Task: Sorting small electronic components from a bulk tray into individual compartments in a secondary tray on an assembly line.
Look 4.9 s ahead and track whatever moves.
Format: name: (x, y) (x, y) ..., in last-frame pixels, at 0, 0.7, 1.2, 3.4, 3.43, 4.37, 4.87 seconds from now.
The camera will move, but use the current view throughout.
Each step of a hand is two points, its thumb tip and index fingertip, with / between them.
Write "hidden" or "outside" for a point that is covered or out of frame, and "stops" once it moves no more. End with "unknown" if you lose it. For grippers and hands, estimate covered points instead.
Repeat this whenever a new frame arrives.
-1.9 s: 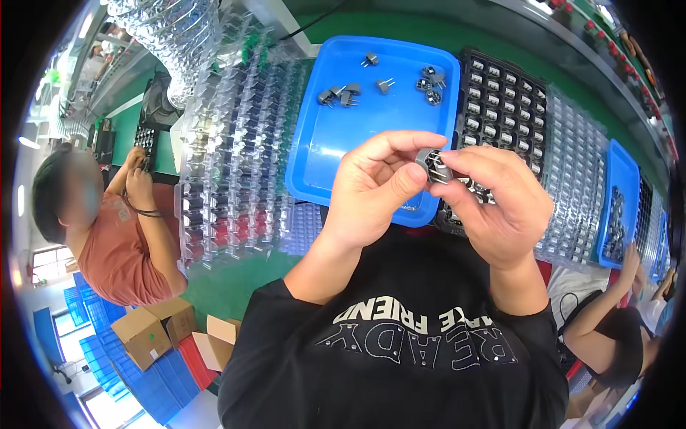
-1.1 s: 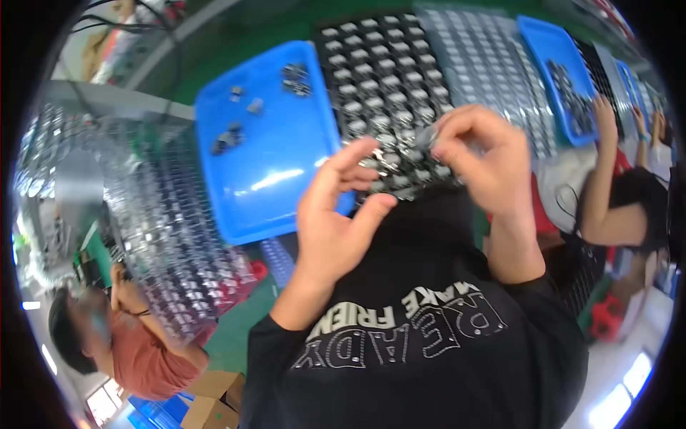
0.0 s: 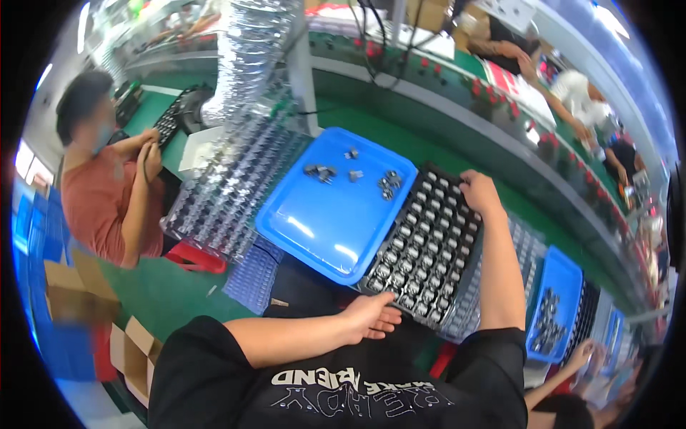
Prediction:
black compartment tray full of components: (427, 247) (441, 232) (455, 160) (390, 109) stops
mostly empty black compartment tray: hidden hidden hidden outside outside (513, 286) (441, 246)
left hand: (392, 295)/(397, 314) (393, 280)/(399, 304) (405, 127)/(390, 139) (506, 393)/(542, 318) (508, 403)/(546, 327) (208, 196)/(246, 153) unknown
right hand: (462, 186)/(463, 176) (488, 165)/(489, 159) (522, 166)/(521, 168) outside outside (413, 368)/(447, 382) (354, 290)/(382, 283)

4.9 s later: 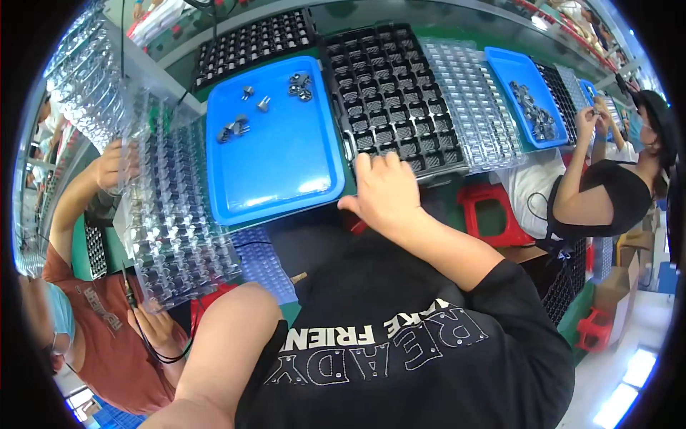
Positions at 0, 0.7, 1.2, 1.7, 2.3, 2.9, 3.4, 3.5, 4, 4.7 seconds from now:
mostly empty black compartment tray: (390, 102) (371, 115) stops
gray pronged component: hidden hidden hidden hidden hidden hidden (285, 84) (287, 93) (300, 138) (318, 117)
right hand: (348, 202)/(366, 174) (368, 204)/(352, 170) (440, 146)/(437, 123) (489, 149)/(492, 138) (497, 160)/(502, 144) (496, 146)/(501, 136) (500, 148)/(505, 137) (496, 152)/(502, 141) (493, 145)/(499, 133) (505, 130)/(501, 123)

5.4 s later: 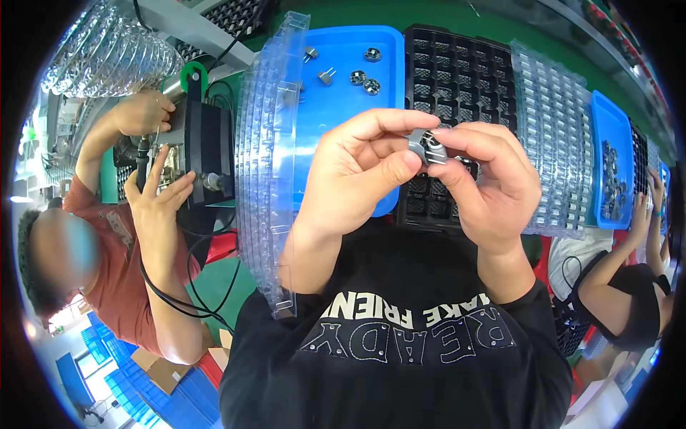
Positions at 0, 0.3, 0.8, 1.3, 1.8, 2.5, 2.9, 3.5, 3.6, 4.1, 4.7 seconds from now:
empty clear plastic blister tray: (266, 166) (266, 166) (266, 166) (266, 166) (273, 177) (211, 184) (225, 189) (210, 202) (204, 201) (203, 197) (200, 180)
left hand: (417, 158)/(426, 116) (414, 157)/(423, 117) (424, 158)/(425, 119) (435, 143)/(430, 106) (468, 191)/(458, 170) (425, 240)/(418, 224) (371, 208)/(367, 193) (380, 209)/(376, 192) (378, 210)/(372, 191) (365, 206)/(357, 187) (368, 213)/(362, 195)
right hand: (434, 161)/(443, 133) (428, 164)/(439, 132) (440, 150)/(450, 144) (440, 33)/(446, 30) (346, 97)/(299, 72) (204, 98)/(181, 109) (201, 94)/(188, 102) (179, 113)/(156, 120) (179, 115)/(149, 124) (182, 124)/(146, 127) (226, 137)/(170, 127)

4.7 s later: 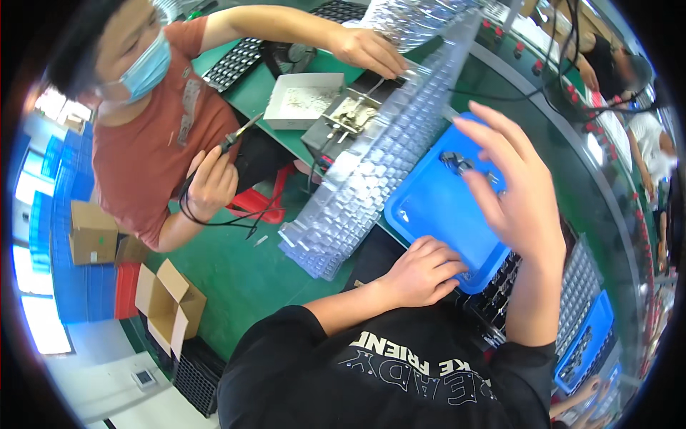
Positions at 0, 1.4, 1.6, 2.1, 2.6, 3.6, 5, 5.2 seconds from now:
gray pronged component: hidden (491, 195) (478, 196) (476, 229) (482, 252) (477, 255) (509, 271) (543, 238)
left hand: (454, 283)/(465, 269) (488, 196)/(497, 189) (481, 206)/(489, 197) (476, 242)/(487, 221) (485, 265)/(495, 246) (484, 269)/(494, 252) (501, 275)/(514, 257) (490, 220)/(506, 203)
right hand: (481, 176)/(469, 127) (558, 352)/(566, 351) (553, 348)/(561, 349) (553, 347)/(554, 349) (561, 348)/(563, 348) (562, 345)/(564, 344) (504, 280)/(513, 277) (545, 240)/(548, 242)

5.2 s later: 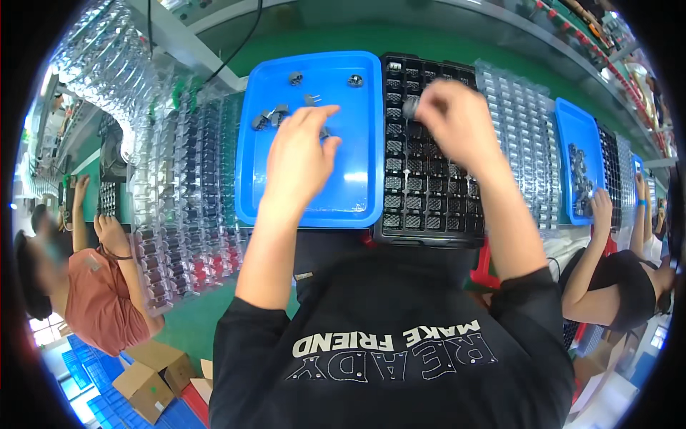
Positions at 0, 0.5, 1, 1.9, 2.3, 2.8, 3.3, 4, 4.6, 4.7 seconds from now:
gray pronged component: (411, 107) (411, 84) (412, 67) stops
gray pronged component: (325, 133) (310, 152) (302, 173) (333, 159) (331, 158) (379, 165) (327, 180) (314, 190) (337, 196) (336, 193)
small silver cylinder: hidden hidden hidden hidden hidden (415, 159) (377, 172) (337, 201) (345, 201) (344, 198)
left hand: (334, 143)/(335, 114) (317, 157)/(324, 146) (308, 186)/(308, 153) (329, 166)/(334, 150) (325, 168)/(332, 142) (357, 185)/(358, 160) (327, 188)/(328, 161) (302, 202)/(303, 181) (333, 211)/(318, 183) (334, 211)/(317, 179)
right hand: (420, 106)/(425, 105) (420, 76)/(420, 70) (531, 218)/(542, 211) (550, 208)/(551, 204) (532, 177)/(531, 167) (421, 169)/(418, 150) (379, 188)/(378, 163) (334, 211)/(339, 181) (343, 212)/(350, 184) (342, 210)/(350, 182)

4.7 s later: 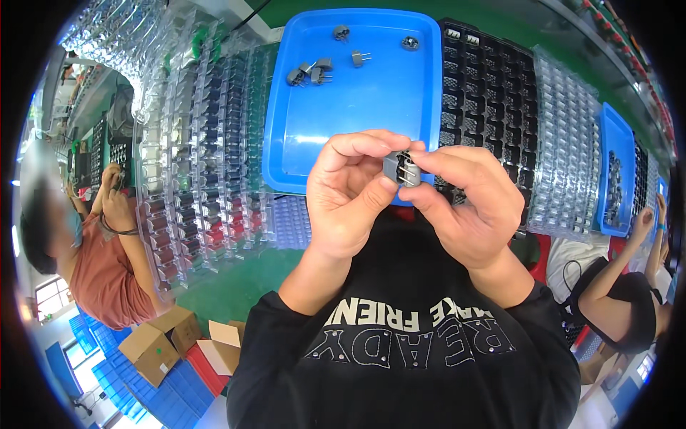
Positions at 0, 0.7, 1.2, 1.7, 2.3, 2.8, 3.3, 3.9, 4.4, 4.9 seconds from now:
gray pronged component: (400, 167) (488, 72) (490, 54) (491, 42) stops
gray pronged component: (359, 59) (359, 59) (355, 87) (351, 116) (393, 103) (394, 112) (450, 130) (446, 137) (492, 146) (508, 161)
small silver cylinder: hidden hidden hidden hidden hidden hidden (490, 136) hidden hidden (516, 167)
left hand: (396, 189)/(378, 147) (420, 101)/(422, 52) (383, 63)/(381, 52) (351, 126)/(357, 97) (365, 94)/(391, 81) (384, 111)/(394, 87) (450, 144)/(446, 104) (439, 148)/(441, 113) (486, 157)/(488, 128) (503, 174)/(507, 132)
right hand: (404, 188)/(422, 157) (498, 79)/(502, 77) (501, 44)/(500, 42) (573, 181)/(580, 172) (594, 119)/(594, 119) (603, 123)/(603, 119) (487, 148)/(496, 119) (454, 149)/(465, 130) (492, 157)/(504, 149) (508, 176)/(527, 156)

